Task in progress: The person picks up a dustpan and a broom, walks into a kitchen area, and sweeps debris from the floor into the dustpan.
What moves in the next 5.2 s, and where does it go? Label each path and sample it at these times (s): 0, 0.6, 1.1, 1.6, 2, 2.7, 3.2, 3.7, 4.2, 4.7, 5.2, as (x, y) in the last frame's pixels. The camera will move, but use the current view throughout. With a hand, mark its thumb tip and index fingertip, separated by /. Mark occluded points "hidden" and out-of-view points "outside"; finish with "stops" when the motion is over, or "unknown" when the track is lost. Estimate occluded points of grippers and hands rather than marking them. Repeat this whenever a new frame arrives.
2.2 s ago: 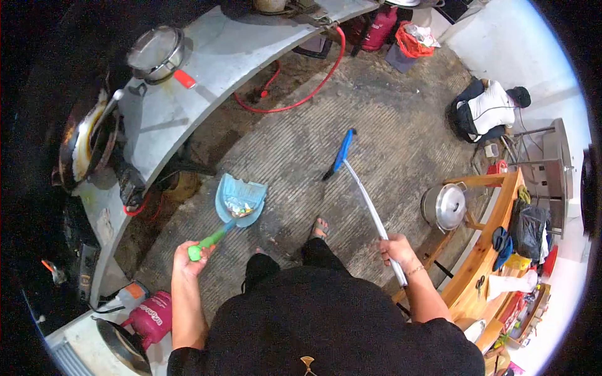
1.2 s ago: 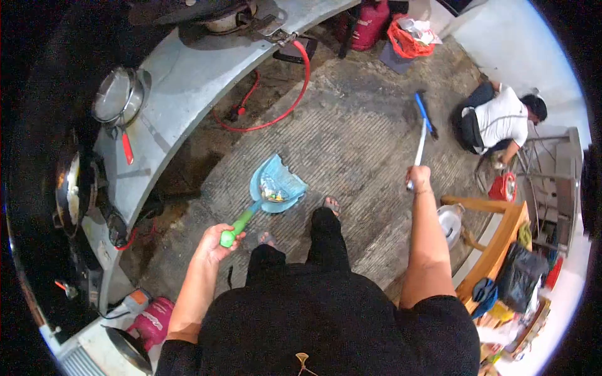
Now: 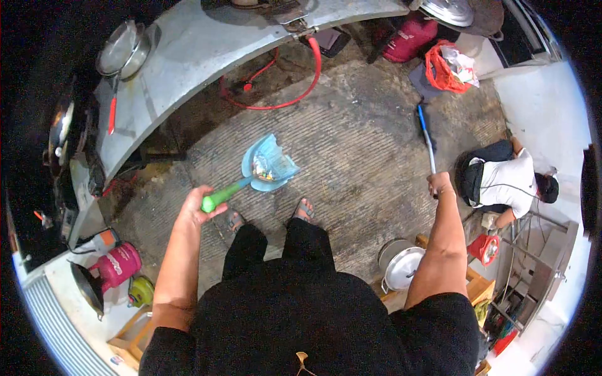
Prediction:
blue dustpan with green handle: (266, 166) (259, 172) (239, 191) (186, 226) (174, 235) (172, 241) (166, 252) (162, 254) (163, 264) (169, 260) (175, 243)
blue broom with silver handle: (430, 150) (412, 128) (312, 195) (220, 182) (201, 243) (214, 243) (201, 274) (207, 201) (174, 279) (188, 249) (215, 270)
left hand: (210, 184)/(214, 187) (202, 183)/(205, 187) (182, 231)/(186, 229) (161, 252)/(165, 250) (154, 242)/(155, 240) (151, 256)/(152, 255) (151, 253)/(152, 254) (141, 288)/(143, 286) (142, 280)/(144, 279) (146, 281)/(150, 281) (146, 285)/(151, 284)
right hand: (429, 183)/(432, 184) (423, 167)/(427, 171) (377, 249)/(377, 244) (255, 218)/(260, 211) (249, 298)/(253, 288) (254, 293)/(261, 286) (245, 310)/(244, 303) (230, 237)/(237, 231) (211, 305)/(215, 298) (225, 279)/(227, 273) (272, 338)/(276, 328)

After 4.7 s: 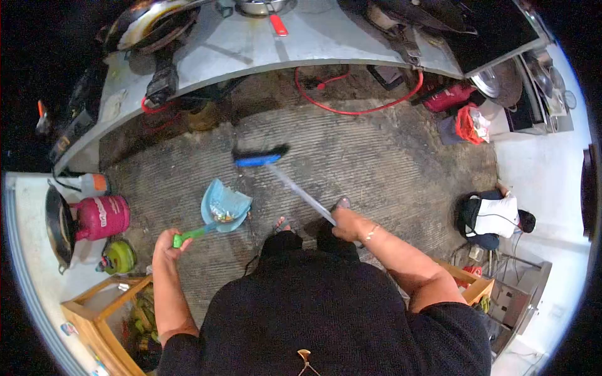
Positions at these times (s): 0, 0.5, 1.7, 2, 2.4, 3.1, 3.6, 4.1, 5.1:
blue dustpan with green handle: (224, 209) (250, 187) (357, 161) (349, 166) (317, 171) (268, 183) (262, 174) (253, 178) (249, 175)
blue broom with silver handle: (295, 188) (369, 197) (427, 173) (411, 184) (422, 158) (367, 174) (316, 122) (294, 88) (290, 92)
left hand: (178, 228)/(181, 230) (187, 230)/(191, 231) (325, 175)/(323, 177) (310, 178)/(309, 180) (273, 222)/(277, 223) (270, 209)/(264, 212) (260, 215)/(252, 215) (260, 221)/(253, 220) (255, 214)/(248, 212)
right hand: (339, 224)/(337, 220) (422, 260)/(418, 255) (442, 211)/(442, 209) (454, 221)/(447, 214) (453, 199)/(456, 200) (397, 220)/(403, 222) (350, 152)/(357, 152) (295, 99)/(302, 99) (306, 99)/(309, 98)

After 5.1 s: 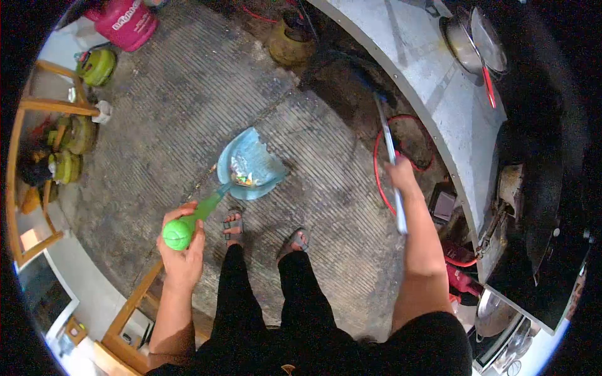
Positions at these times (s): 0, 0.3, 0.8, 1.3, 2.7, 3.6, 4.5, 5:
blue dustpan with green handle: (246, 169) (243, 169) (244, 187) (243, 208) (181, 284) (169, 291) (159, 298) (166, 290)
blue broom with silver handle: (388, 136) (359, 160) (387, 175) (339, 271) (259, 258) (262, 236) (227, 279) (241, 260)
left hand: (197, 222)/(192, 211) (201, 222)/(192, 210) (202, 223)/(192, 217) (204, 232)/(196, 225) (167, 324)/(161, 320) (163, 324)/(158, 322) (157, 314)/(152, 313) (160, 308)/(155, 307)
right hand: (390, 161)/(392, 163) (379, 216)/(379, 206) (392, 224)/(394, 211) (381, 331)/(377, 314) (317, 302)/(318, 308) (293, 271)/(301, 286) (292, 323)/(311, 335) (317, 284)/(338, 292)

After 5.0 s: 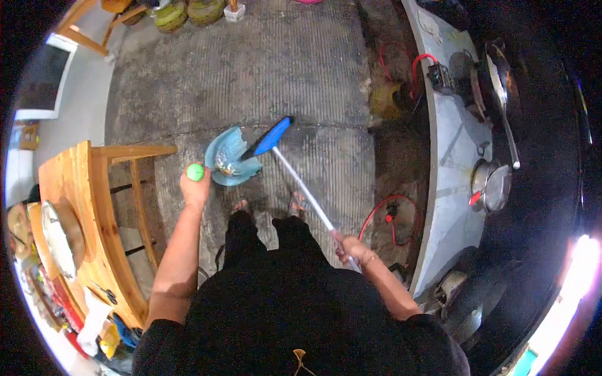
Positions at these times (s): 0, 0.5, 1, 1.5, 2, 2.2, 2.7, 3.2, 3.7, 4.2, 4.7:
blue dustpan with green handle: (229, 159) (238, 158) (240, 158) (237, 157) (229, 154) (225, 153) (213, 166) (202, 204) (198, 221) (192, 228) (179, 237)
blue broom with silver handle: (300, 184) (340, 172) (349, 165) (371, 114) (334, 123) (290, 173) (305, 169) (326, 167) (285, 213) (271, 222) (275, 136)
left hand: (208, 166)/(201, 162) (210, 164)/(204, 162) (213, 164)/(206, 161) (208, 169)/(201, 165) (202, 170)/(197, 166) (203, 162)/(198, 160) (197, 169)/(194, 167) (183, 232)/(178, 230) (194, 236)/(184, 233) (188, 249)/(180, 243) (168, 277)/(163, 276)
right hand: (335, 228)/(340, 244) (359, 213)/(364, 225) (365, 218)/(369, 218) (386, 151)/(392, 148) (345, 157)/(346, 150) (345, 214)/(345, 211) (340, 214)/(342, 211) (350, 207)/(351, 200) (333, 266)/(335, 263) (304, 252)/(308, 242) (297, 163)/(302, 155)

